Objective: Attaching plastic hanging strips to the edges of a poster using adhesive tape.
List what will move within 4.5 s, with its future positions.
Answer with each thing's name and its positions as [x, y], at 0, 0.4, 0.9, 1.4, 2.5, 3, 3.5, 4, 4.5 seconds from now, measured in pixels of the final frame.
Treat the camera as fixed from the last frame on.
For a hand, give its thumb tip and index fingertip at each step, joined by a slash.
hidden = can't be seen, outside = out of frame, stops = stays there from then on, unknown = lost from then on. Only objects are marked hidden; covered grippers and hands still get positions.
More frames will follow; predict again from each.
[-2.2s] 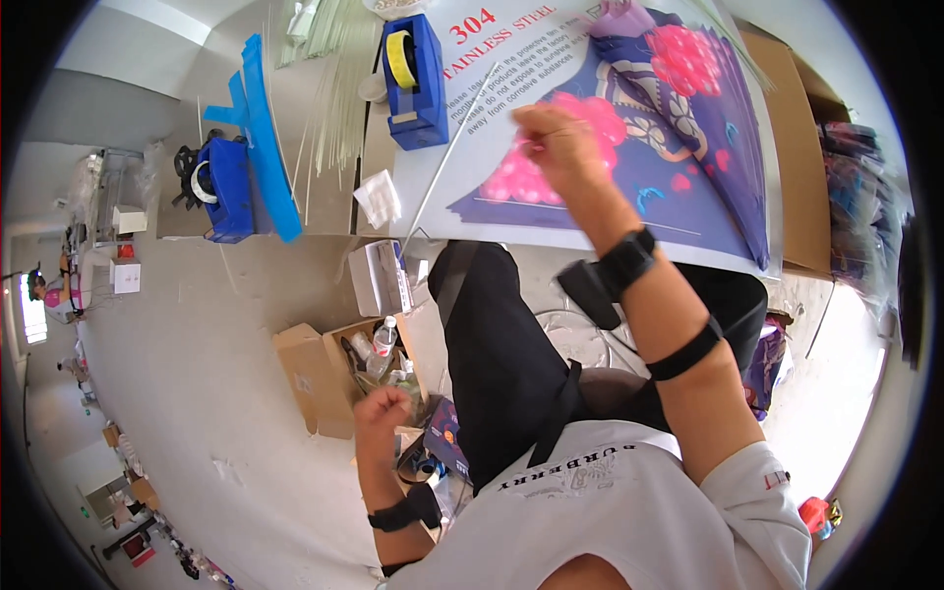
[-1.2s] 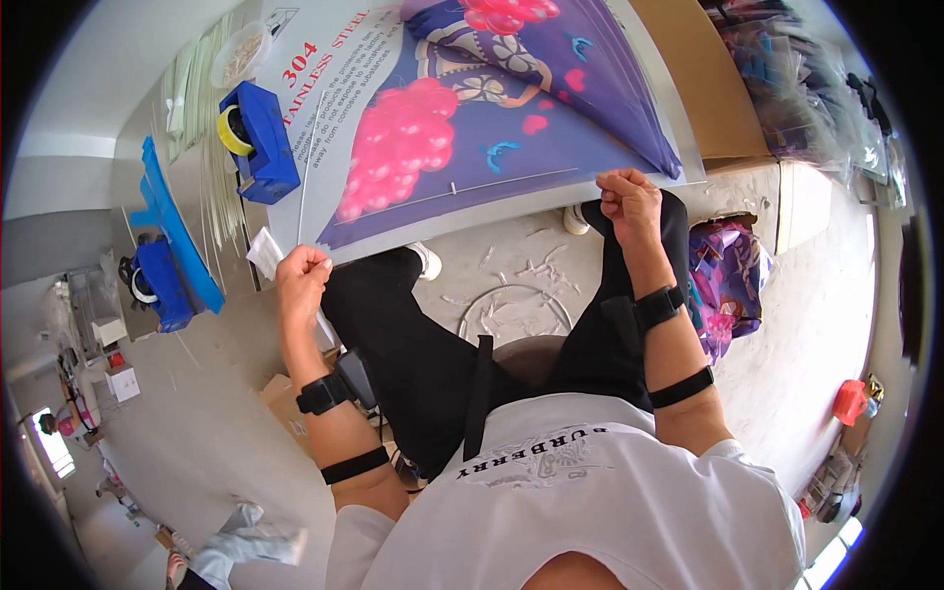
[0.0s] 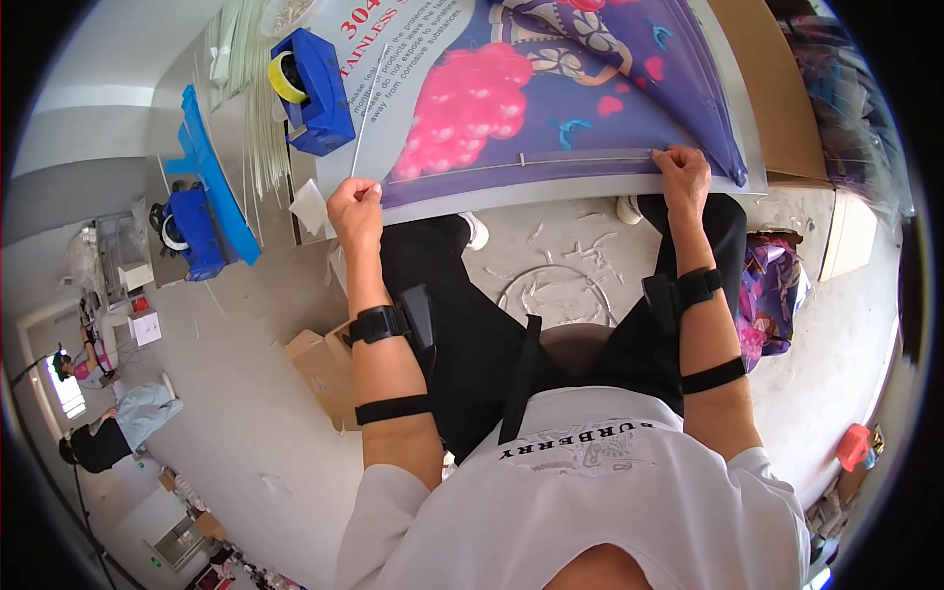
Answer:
left hand: [377, 187]/[374, 186] [382, 183]/[379, 182] [377, 183]/[373, 182] [376, 184]/[373, 183] [381, 182]/[378, 181] [383, 181]/[379, 182] [383, 184]/[378, 184] [384, 188]/[370, 193] [423, 181]/[407, 164]

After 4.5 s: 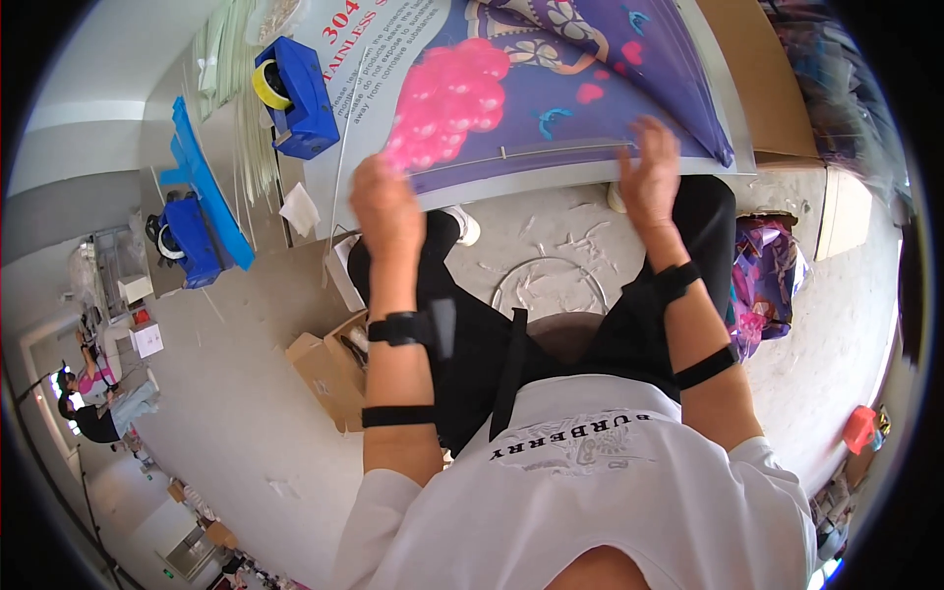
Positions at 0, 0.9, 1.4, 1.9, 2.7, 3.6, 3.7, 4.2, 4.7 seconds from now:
left hand: [404, 179]/[388, 164] [346, 215]/[326, 188] [278, 136]/[278, 133] [275, 137]/[277, 135] [286, 148]/[287, 151] [280, 133]/[257, 131] [275, 135]/[254, 133] [278, 148]/[258, 146] [291, 150]/[279, 158]
right hand: [613, 151]/[625, 124] [648, 171]/[648, 127] [630, 143]/[635, 133] [631, 149]/[633, 136] [630, 151]/[631, 140] stops

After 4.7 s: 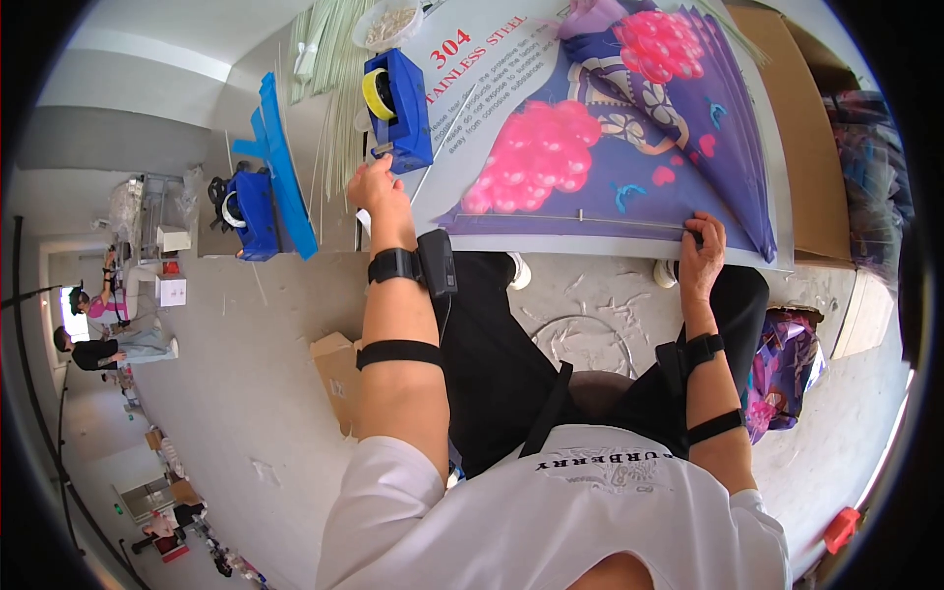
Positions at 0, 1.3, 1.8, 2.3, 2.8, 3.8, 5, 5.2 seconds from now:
small clear tape piece: [383, 153] [587, 217] [590, 217] [589, 216] hidden hidden hidden hidden
left hand: [389, 157]/[374, 161] [557, 202]/[561, 199] [558, 204]/[565, 203] [562, 199]/[566, 196] [549, 192]/[550, 186] [551, 215]/[562, 217] [549, 230]/[546, 198] [566, 249]/[573, 208]
right hand: [690, 237]/[691, 228] [644, 221]/[646, 213] [623, 222]/[624, 210] [601, 227]/[614, 218] [595, 218]/[610, 213] [603, 214]/[613, 217] [594, 232]/[603, 218] [592, 247]/[595, 210]

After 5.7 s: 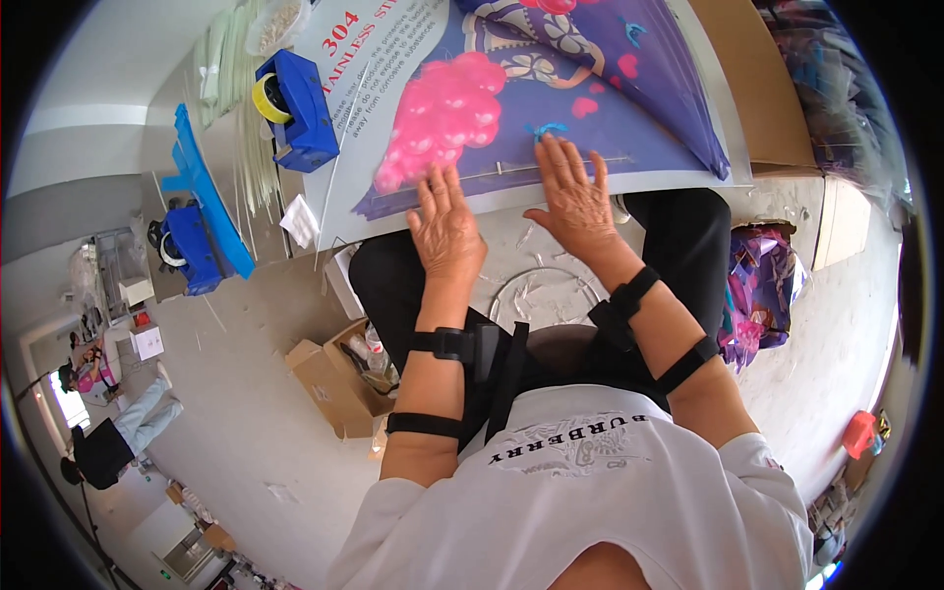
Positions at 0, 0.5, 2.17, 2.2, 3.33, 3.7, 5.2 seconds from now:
thin plastic rod with center clip: hidden hidden hidden hidden [507, 165] [497, 166] [480, 168]
left hand: [463, 222]/[448, 169] [380, 192]/[371, 184] [451, 187]/[440, 161] [451, 188]/[440, 161] [466, 176]/[466, 170] [454, 174]/[456, 172] [444, 179]/[447, 172]

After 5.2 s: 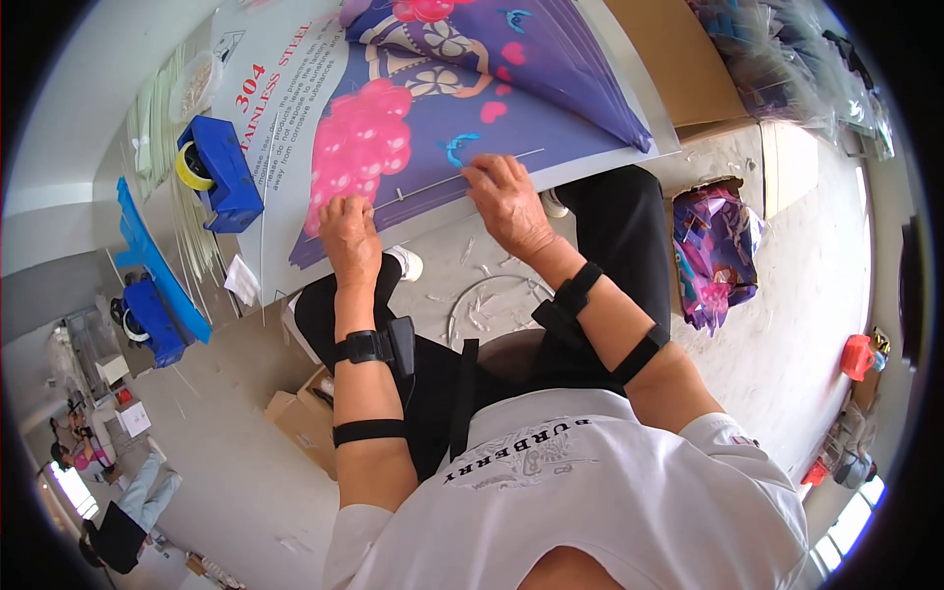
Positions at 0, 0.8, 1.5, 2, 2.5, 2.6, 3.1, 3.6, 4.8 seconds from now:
thin plastic rod with center clip: [400, 196] [403, 195] [413, 190] [421, 189] [421, 189] [423, 188] [408, 193] stops
left hand: [365, 215]/[366, 208] [372, 210]/[374, 204] [405, 197]/[406, 193] [413, 193]/[414, 189] [295, 221]/[293, 221] [261, 238]/[259, 238] [271, 253]/[267, 255] [327, 334]/[330, 335] [224, 192]/[220, 198]
right hand: [479, 192]/[470, 171] [480, 170]/[479, 167] [480, 171]/[478, 169] unknown

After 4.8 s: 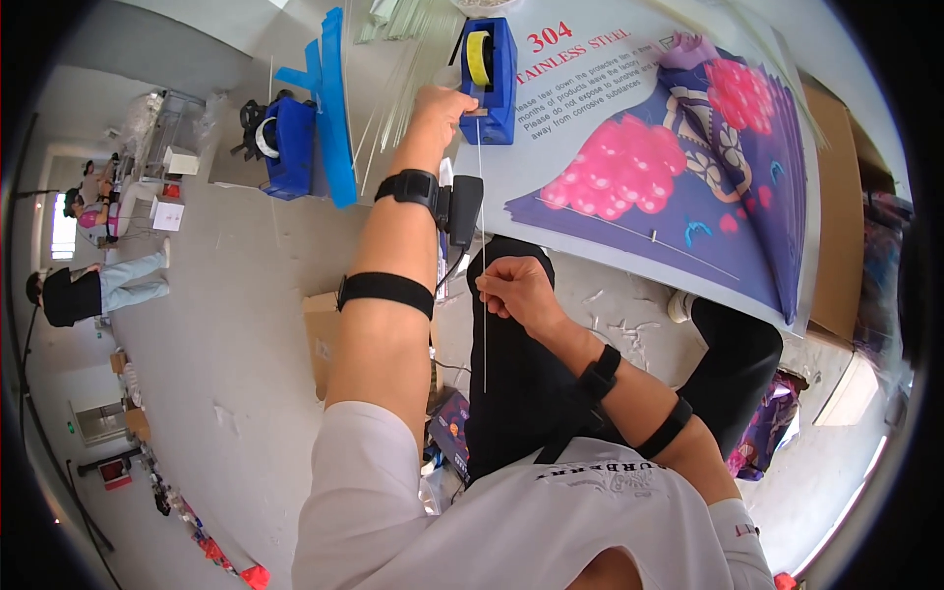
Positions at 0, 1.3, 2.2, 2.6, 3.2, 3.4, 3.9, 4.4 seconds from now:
long clear tape strip: [475, 103] [466, 254] [464, 253] [462, 248] [506, 269] [573, 277] [640, 273] [637, 247]
left hand: [478, 99]/[470, 101] [453, 402]/[450, 409] [451, 415]/[449, 420] [452, 411]/[450, 416] [430, 384]/[429, 383] [446, 344]/[448, 343] [491, 244]/[494, 235] [496, 196]/[494, 199]
right hand: [479, 281]/[483, 292] [500, 207]/[501, 218] [488, 140]/[486, 139] [481, 127]/[486, 136] [597, 132]/[601, 132] [709, 184]/[711, 183] [749, 300]/[754, 304] [734, 281]/[737, 287]

